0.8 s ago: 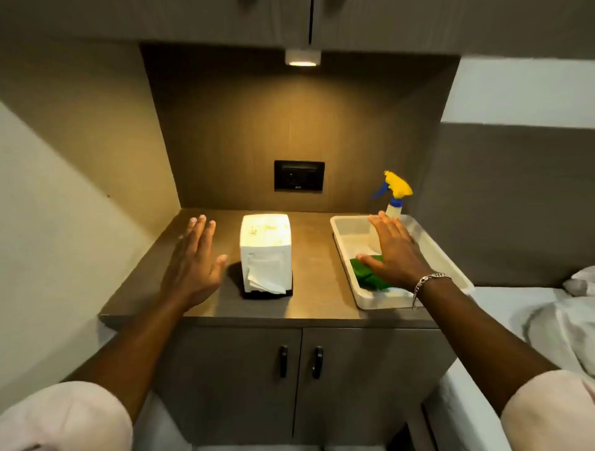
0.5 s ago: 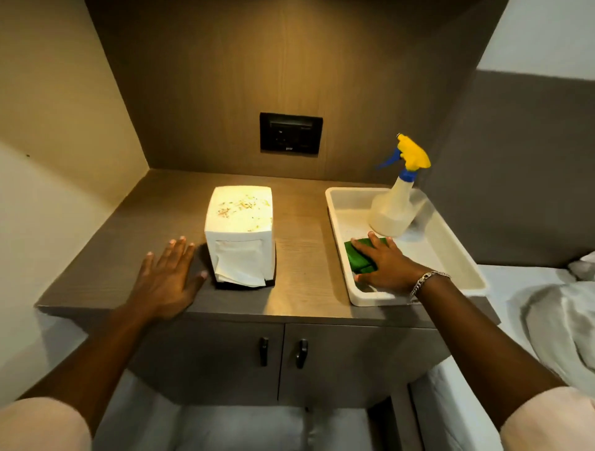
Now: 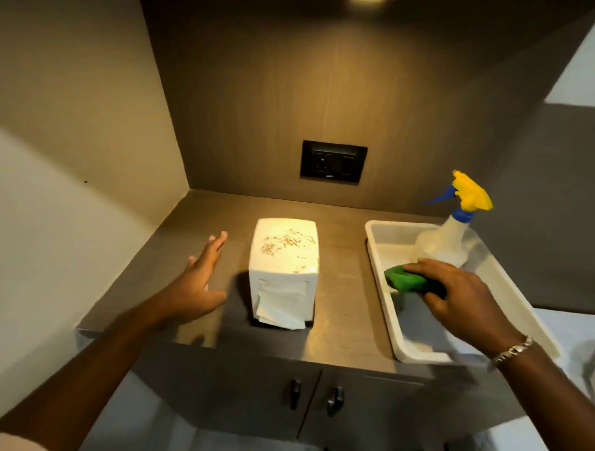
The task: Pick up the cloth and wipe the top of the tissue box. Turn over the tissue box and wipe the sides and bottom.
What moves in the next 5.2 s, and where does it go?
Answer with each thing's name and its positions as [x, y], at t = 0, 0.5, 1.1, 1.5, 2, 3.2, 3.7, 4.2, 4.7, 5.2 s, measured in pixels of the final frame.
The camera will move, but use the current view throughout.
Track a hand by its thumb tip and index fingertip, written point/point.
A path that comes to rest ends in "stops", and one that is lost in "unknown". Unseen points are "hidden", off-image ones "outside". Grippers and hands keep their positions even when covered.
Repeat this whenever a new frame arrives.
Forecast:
green cloth: [411, 280] [275, 256] [255, 233] [256, 241] [314, 307] [333, 259] [334, 240] [302, 372] [333, 390] [320, 326]
left hand: [234, 292]/[228, 227] [260, 283]/[270, 207] [261, 284]/[274, 213] [258, 285]/[272, 211] [257, 286]/[276, 214] [313, 243]/[325, 216] [297, 239]/[314, 216] [310, 271]/[320, 223] [332, 263]/[290, 233] [321, 241]/[261, 245]
right hand: [422, 295]/[407, 267] [303, 284]/[271, 247] [276, 255]/[256, 221] [278, 267]/[251, 231] [339, 341]/[303, 292] [319, 277]/[335, 249] [323, 259]/[334, 228] [300, 388]/[309, 346] [325, 395]/[344, 371] [307, 335]/[328, 299]

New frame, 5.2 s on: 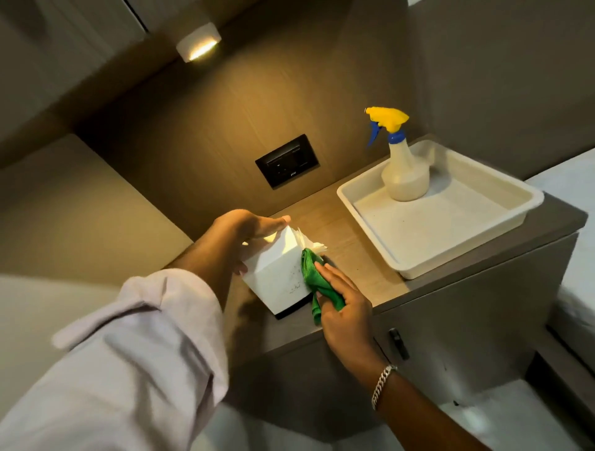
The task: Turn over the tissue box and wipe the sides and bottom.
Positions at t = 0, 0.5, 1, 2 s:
green cloth: [319, 284] [278, 289] [258, 310] [387, 208]
left hand: [295, 225]/[258, 255] [279, 236]/[292, 208] [280, 234]/[293, 207] [272, 245]/[263, 215]
right hand: [320, 298]/[318, 263] [272, 306]/[275, 270] [263, 338]/[246, 299] [414, 218]/[373, 200]

